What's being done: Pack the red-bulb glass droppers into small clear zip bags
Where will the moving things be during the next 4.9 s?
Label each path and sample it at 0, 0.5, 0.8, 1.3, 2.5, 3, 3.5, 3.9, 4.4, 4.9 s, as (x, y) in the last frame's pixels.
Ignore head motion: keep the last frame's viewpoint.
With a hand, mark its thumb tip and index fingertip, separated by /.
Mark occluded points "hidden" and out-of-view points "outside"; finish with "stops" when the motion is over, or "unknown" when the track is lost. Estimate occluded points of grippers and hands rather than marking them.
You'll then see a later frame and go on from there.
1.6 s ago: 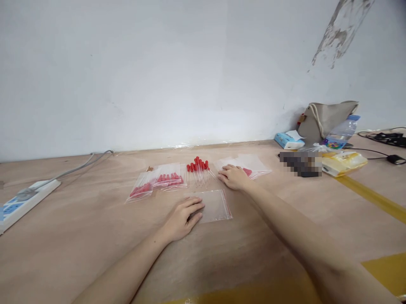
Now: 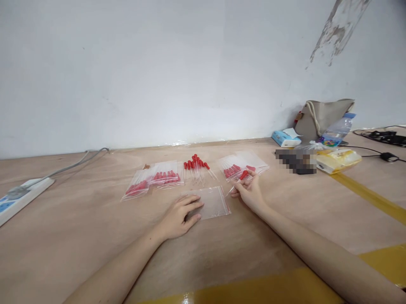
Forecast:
red-bulb glass dropper: (237, 183) (226, 195) (221, 200) (219, 201) (212, 207) (214, 210) stops
red-bulb glass dropper: hidden hidden hidden hidden hidden hidden hidden (241, 182) (220, 202) (214, 207)
right hand: (234, 183)/(246, 171) (232, 190)/(238, 185) (229, 201)/(231, 196) (229, 203)/(228, 200) (229, 194)/(230, 193) unknown

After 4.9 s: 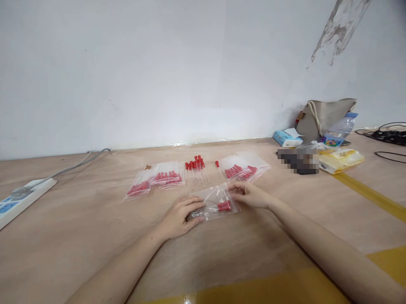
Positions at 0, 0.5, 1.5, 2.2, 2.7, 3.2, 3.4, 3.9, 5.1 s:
red-bulb glass dropper: (220, 171) (216, 169) (248, 183) (217, 203) (214, 204) hidden hidden hidden hidden
red-bulb glass dropper: hidden hidden hidden hidden hidden (205, 165) (208, 167) (221, 166) (222, 196)
right hand: (231, 196)/(226, 194) (216, 171)/(216, 162) (245, 179)/(255, 171) (230, 196)/(229, 194) (230, 186)/(228, 186) (196, 166)/(204, 160) (202, 166)/(205, 164) (217, 167)/(217, 162) (233, 189)/(234, 184)

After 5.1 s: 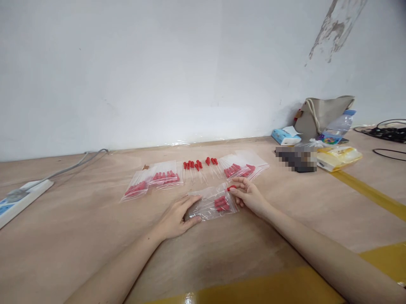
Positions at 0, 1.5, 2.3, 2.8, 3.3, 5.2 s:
small clear zip bag: (211, 203) (210, 203) (213, 203) (212, 202) (214, 202) (234, 165)
red-bulb glass dropper: (221, 195) (212, 200) (209, 198) (209, 197) hidden hidden
red-bulb glass dropper: (218, 167) (219, 165) (237, 184) (223, 193) (213, 199) hidden
right hand: (231, 188)/(232, 183) (217, 166)/(218, 160) (237, 180)/(243, 176) (232, 189)/(233, 186) (228, 192)/(224, 187) (264, 166)/(268, 165)

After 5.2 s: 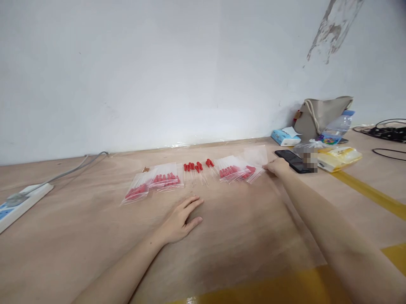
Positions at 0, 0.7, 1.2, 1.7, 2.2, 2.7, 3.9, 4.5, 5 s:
small clear zip bag: (256, 156) (201, 204) (210, 204) (210, 203) (211, 205) (211, 204) (212, 204) (216, 205) (216, 207)
red-bulb glass dropper: hidden hidden (216, 169) (215, 169) (248, 181) (234, 191) (218, 208) (218, 210) (218, 211)
left hand: (200, 218)/(204, 201) (186, 201)/(187, 184) (200, 218)/(207, 206) (197, 212)/(204, 202) (199, 219)/(210, 209) (199, 219)/(208, 205) (200, 219)/(207, 205) (200, 219)/(210, 211) (200, 221)/(210, 212)
right hand: (265, 167)/(268, 166) (221, 220)/(216, 219) (224, 170)/(221, 170) (214, 169)/(214, 163) (246, 179)/(257, 166) (238, 185)/(242, 179) (230, 206)/(227, 206) (223, 175)/(223, 176) unknown

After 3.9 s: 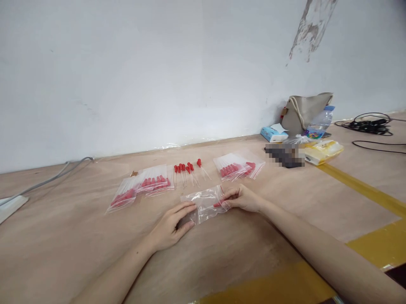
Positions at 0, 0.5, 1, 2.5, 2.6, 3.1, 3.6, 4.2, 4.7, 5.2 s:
red-bulb glass dropper: (203, 168) (203, 168) hidden (209, 210) (209, 210) hidden hidden hidden hidden hidden
red-bulb glass dropper: hidden hidden (206, 171) (206, 171) (206, 171) (210, 167) (238, 184) (210, 206) hidden hidden
red-bulb glass dropper: hidden hidden hidden hidden hidden hidden (194, 173) (194, 173) (193, 172) (207, 169)
right hand: (223, 206)/(220, 205) (215, 175)/(215, 175) unknown

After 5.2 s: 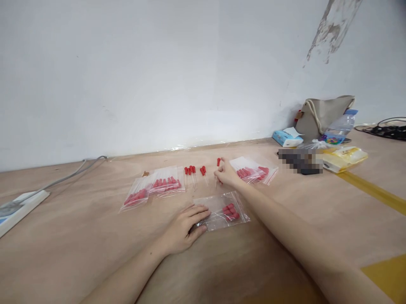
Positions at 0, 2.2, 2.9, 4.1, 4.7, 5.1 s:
small clear zip bag: (220, 211) (216, 211) (218, 210) (217, 209) (219, 210) (237, 191)
red-bulb glass dropper: (218, 171) (216, 208) (217, 206) hidden hidden hidden
red-bulb glass dropper: (206, 177) (205, 172) (259, 182) (219, 202) (217, 206) hidden
right hand: (218, 175)/(222, 158) (203, 172)/(203, 171) (260, 174)/(266, 170) (228, 194)/(228, 195) (229, 200)/(230, 193) (249, 179)/(255, 183)

